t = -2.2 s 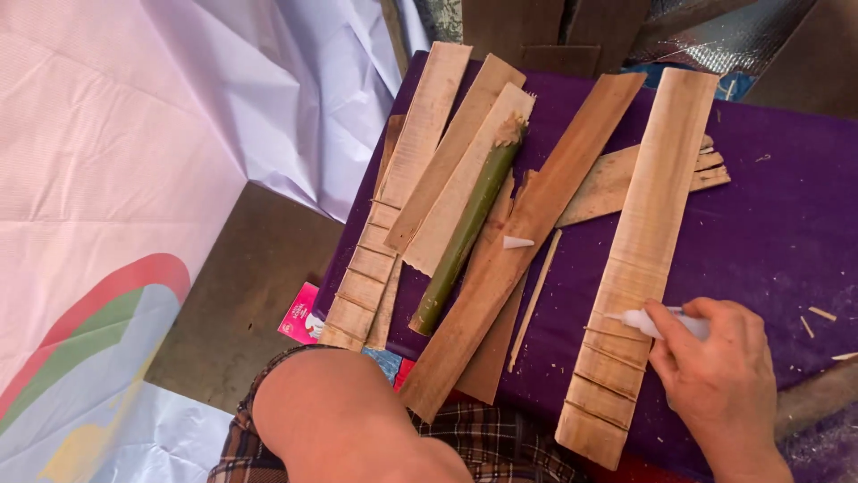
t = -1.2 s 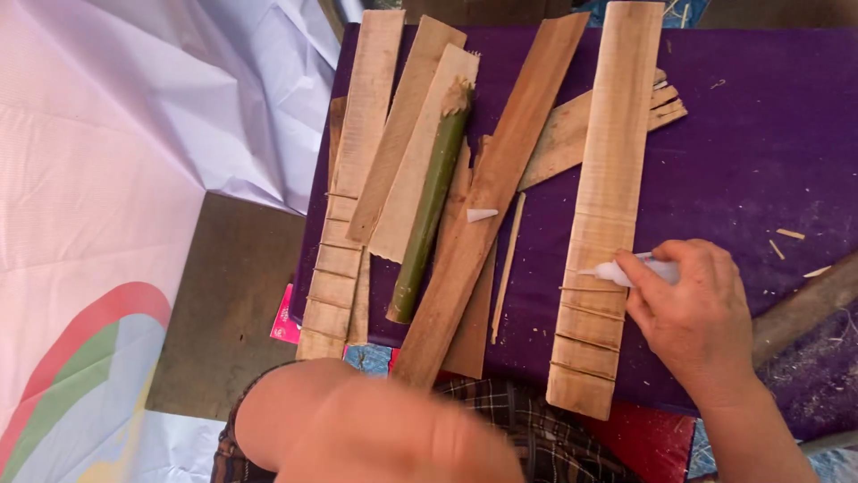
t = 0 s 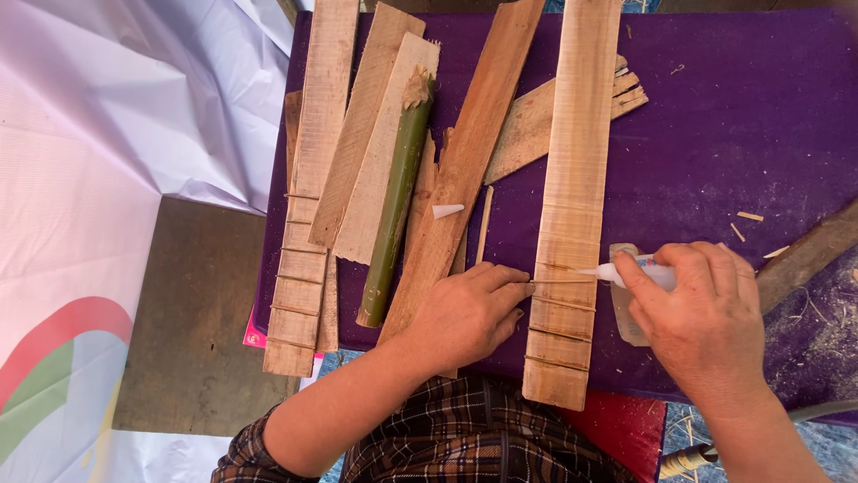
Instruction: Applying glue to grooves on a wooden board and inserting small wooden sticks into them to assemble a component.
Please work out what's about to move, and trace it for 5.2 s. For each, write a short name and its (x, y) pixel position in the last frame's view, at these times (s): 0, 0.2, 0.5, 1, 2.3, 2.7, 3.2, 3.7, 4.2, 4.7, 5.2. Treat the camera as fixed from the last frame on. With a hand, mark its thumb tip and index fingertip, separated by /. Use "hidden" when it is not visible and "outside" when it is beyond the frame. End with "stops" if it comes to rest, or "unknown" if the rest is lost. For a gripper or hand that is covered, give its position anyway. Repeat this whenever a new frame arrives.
small white glue bottle: (639, 274) (649, 277) (636, 276) (648, 277) (647, 273) (642, 274) (672, 255) (690, 242) stops
short thin wooden stick: (560, 282) (561, 281) (561, 282) (562, 283) (558, 293) (555, 301) (556, 300) (574, 278) (570, 269) stops
left hand: (519, 310)/(532, 286) (519, 309)/(529, 289) (520, 310)/(532, 291) (522, 313)/(534, 291) (518, 311)/(534, 303) (517, 309)/(522, 306) (515, 298)/(515, 294) (534, 278)/(536, 276) (537, 270)/(538, 264) (533, 263)/(531, 257) (531, 265)/(529, 262)
right hand: (641, 280)/(624, 254) (660, 282)/(635, 261) (643, 285)/(621, 259) (656, 288)/(634, 263) (656, 288)/(633, 259) (652, 281)/(627, 258) (664, 268)/(679, 239) (670, 283)/(692, 274) (602, 274)/(598, 274) stops

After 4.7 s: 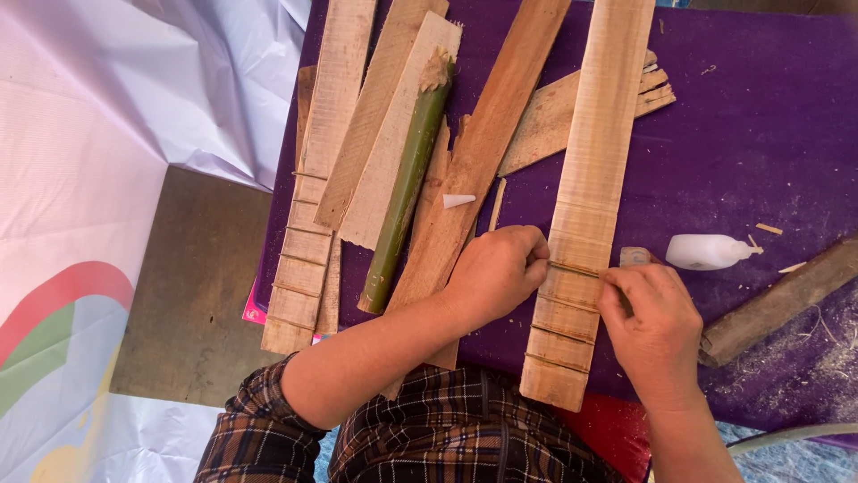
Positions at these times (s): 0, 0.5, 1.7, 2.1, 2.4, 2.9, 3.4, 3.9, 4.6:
left hand: (541, 262)/(539, 256) (539, 264)/(537, 260) (555, 259)/(540, 254) (551, 255)/(542, 249) (554, 260)/(547, 224) (557, 264)/(546, 229) (558, 258)/(550, 226) (557, 263)/(545, 230) (555, 244)/(552, 239)
right hand: (612, 276)/(606, 278) (612, 277)/(611, 280) (609, 275)/(606, 270) (600, 291)/(585, 270) (596, 291)/(581, 271) (624, 310)/(622, 263) (609, 306)/(625, 257) (703, 341)/(762, 339) (609, 308)/(622, 272)

